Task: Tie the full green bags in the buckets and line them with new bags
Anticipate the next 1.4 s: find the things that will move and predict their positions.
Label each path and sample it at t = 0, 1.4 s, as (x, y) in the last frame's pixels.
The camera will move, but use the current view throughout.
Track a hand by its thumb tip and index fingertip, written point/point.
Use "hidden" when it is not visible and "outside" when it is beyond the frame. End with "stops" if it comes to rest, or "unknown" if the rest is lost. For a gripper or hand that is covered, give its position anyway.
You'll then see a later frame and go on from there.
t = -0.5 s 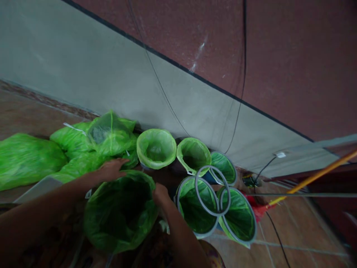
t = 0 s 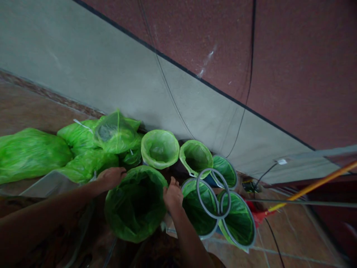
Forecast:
gray plastic rim ring: (214, 194) (138, 189)
left hand: (126, 174)/(125, 176) (133, 156)/(132, 158)
right hand: (166, 189)/(171, 179) (136, 239)/(129, 232)

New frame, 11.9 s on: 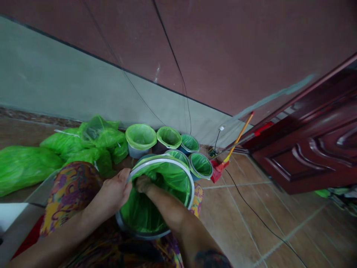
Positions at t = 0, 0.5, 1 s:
bucket lined with a green bag: (156, 198) (143, 189) (146, 175)
gray plastic rim ring: (156, 197) (143, 188) (146, 174)
left hand: (129, 181)/(130, 178) (132, 160)/(134, 157) (126, 178)/(124, 175)

